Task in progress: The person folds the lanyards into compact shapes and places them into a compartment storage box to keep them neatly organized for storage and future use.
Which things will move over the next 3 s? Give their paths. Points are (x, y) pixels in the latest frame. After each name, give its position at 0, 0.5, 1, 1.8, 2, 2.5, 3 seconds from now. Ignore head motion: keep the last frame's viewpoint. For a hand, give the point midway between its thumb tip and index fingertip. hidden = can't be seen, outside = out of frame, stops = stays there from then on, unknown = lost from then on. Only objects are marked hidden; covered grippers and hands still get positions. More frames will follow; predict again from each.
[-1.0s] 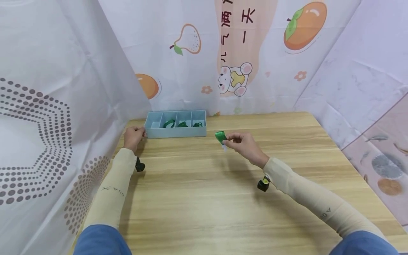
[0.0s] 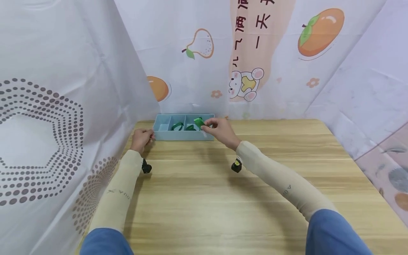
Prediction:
folded green lanyard: (199, 123) (184, 120) (169, 118) (161, 119) (157, 122) (158, 128) (159, 127)
right hand: (200, 128) (183, 125) (169, 123) (162, 125) stops

